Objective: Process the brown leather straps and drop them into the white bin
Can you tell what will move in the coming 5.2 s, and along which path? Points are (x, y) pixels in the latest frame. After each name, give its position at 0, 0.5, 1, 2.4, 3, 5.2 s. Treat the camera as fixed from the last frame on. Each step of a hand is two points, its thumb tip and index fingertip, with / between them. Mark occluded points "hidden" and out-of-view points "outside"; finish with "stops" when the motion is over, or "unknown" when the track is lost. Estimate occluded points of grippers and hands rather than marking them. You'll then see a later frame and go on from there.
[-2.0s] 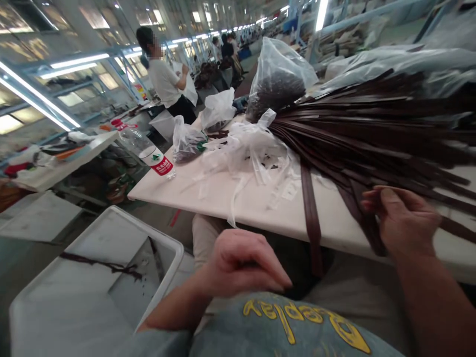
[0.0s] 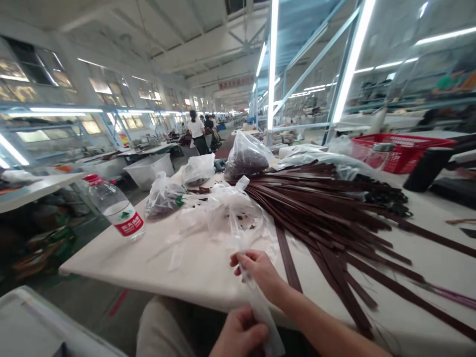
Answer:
brown leather strap: (287, 258) (287, 258) (287, 258) (283, 272) (243, 298) (219, 356)
clear plastic sleeve: (254, 296) (245, 287) (235, 293) outside (149, 327) (186, 338)
left hand: (267, 333)/(271, 334) (257, 336)/(265, 341) (252, 316)/(258, 324) outside (167, 311)/(169, 317) (213, 345)/(216, 344)
right hand: (235, 256)/(232, 266) (270, 215)/(268, 211) (276, 188)/(280, 188) (292, 299)/(299, 308) (225, 346)/(231, 348) outside

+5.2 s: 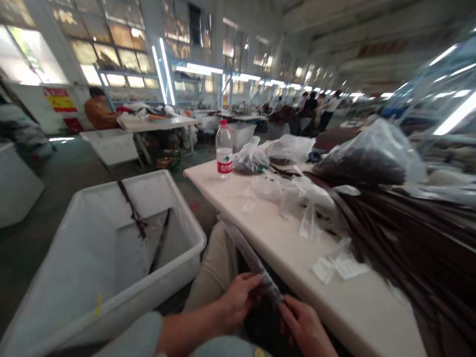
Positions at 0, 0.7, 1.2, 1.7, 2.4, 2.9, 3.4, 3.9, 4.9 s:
brown leather strap: (269, 288) (276, 303) (298, 345) (302, 334) (324, 349) (307, 327) (319, 343) (308, 331) outside
clear plastic sleeve: (251, 258) (258, 280) (288, 324) (298, 319) outside hidden hidden hidden hidden
left hand: (263, 279)/(261, 280) (263, 287)/(261, 286) (294, 327)/(291, 327) (302, 320)/(296, 324) (281, 270)/(279, 267) (289, 287)/(284, 282) (302, 301)/(292, 306) (315, 327)/(303, 300) (318, 219)/(320, 222)
right hand: (271, 301)/(277, 323) (289, 342)/outside outside (306, 349)/outside outside (314, 343)/outside outside (307, 337)/(300, 330) (364, 356)/outside

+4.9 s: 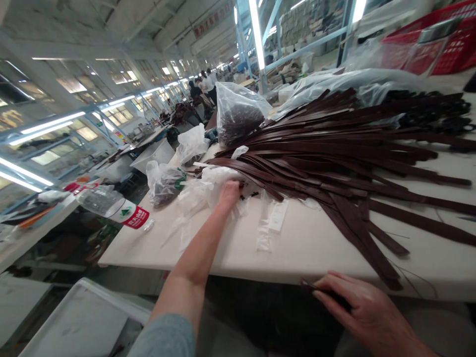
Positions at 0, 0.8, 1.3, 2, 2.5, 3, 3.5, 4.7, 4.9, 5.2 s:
brown leather strap: (331, 295) (319, 269) (311, 289) (304, 294) (296, 291) (288, 300) (288, 303) (384, 325) outside (340, 337)
clear plastic sleeve: hidden outside outside outside outside outside hidden (384, 325) outside outside
small dark loop: hidden (272, 248) (281, 274) (271, 278) (272, 279) (288, 300) hidden hidden hidden hidden
left hand: (241, 189)/(245, 189) (273, 249)/(261, 246) (282, 280)/(277, 265) (270, 279)/(266, 272) (271, 287)/(268, 277) (284, 308)/(279, 291) (282, 311)/(279, 294) (289, 334)/(287, 334) (299, 354)/outside (331, 355)/(330, 355)
right hand: (318, 289)/(318, 296) (306, 265)/(305, 268) (294, 283)/(292, 289) (291, 293)/(284, 291) (287, 297)/(280, 285) (288, 304)/(290, 310) (301, 311)/(311, 326) outside outside (324, 340)/(317, 319)

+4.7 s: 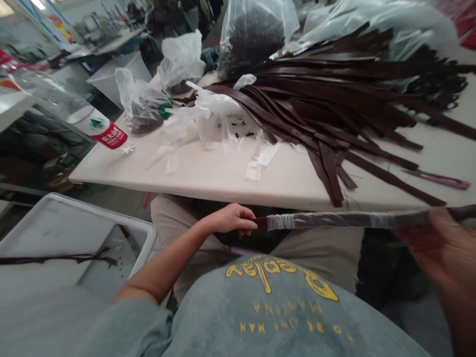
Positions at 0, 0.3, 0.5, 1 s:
brown leather strap: (327, 219) (310, 241) (294, 227) (289, 212)
clear plastic sleeve: (327, 219) (323, 241) (356, 250) (351, 242)
left hand: (258, 228)/(256, 230) (264, 236)/(266, 240) (286, 235)/(284, 236) (275, 204)/(268, 216)
right hand: (435, 192)/(434, 206) (394, 229)/(390, 227) (283, 229)/(280, 221) (278, 211)/(275, 209)

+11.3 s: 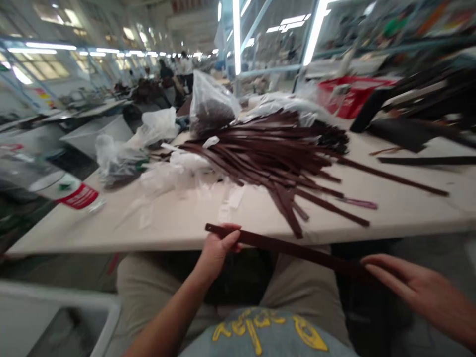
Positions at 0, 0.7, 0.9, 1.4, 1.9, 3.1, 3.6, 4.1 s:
brown leather strap: (297, 251) (269, 253) (281, 258) (281, 271) (272, 272) (258, 265) (268, 246) (269, 245)
left hand: (240, 234)/(238, 232) (232, 249)/(234, 245) (241, 242)/(242, 251) (266, 271)/(264, 268) (263, 264)/(262, 273) (252, 263)/(251, 257) unknown
right hand: (362, 266)/(360, 267) (268, 252)/(264, 251) (278, 231)/(271, 227) (290, 257)/(283, 256) (270, 272)/(267, 268) (257, 261)/(254, 259) (269, 249)/(265, 245) (269, 247)/(264, 244)

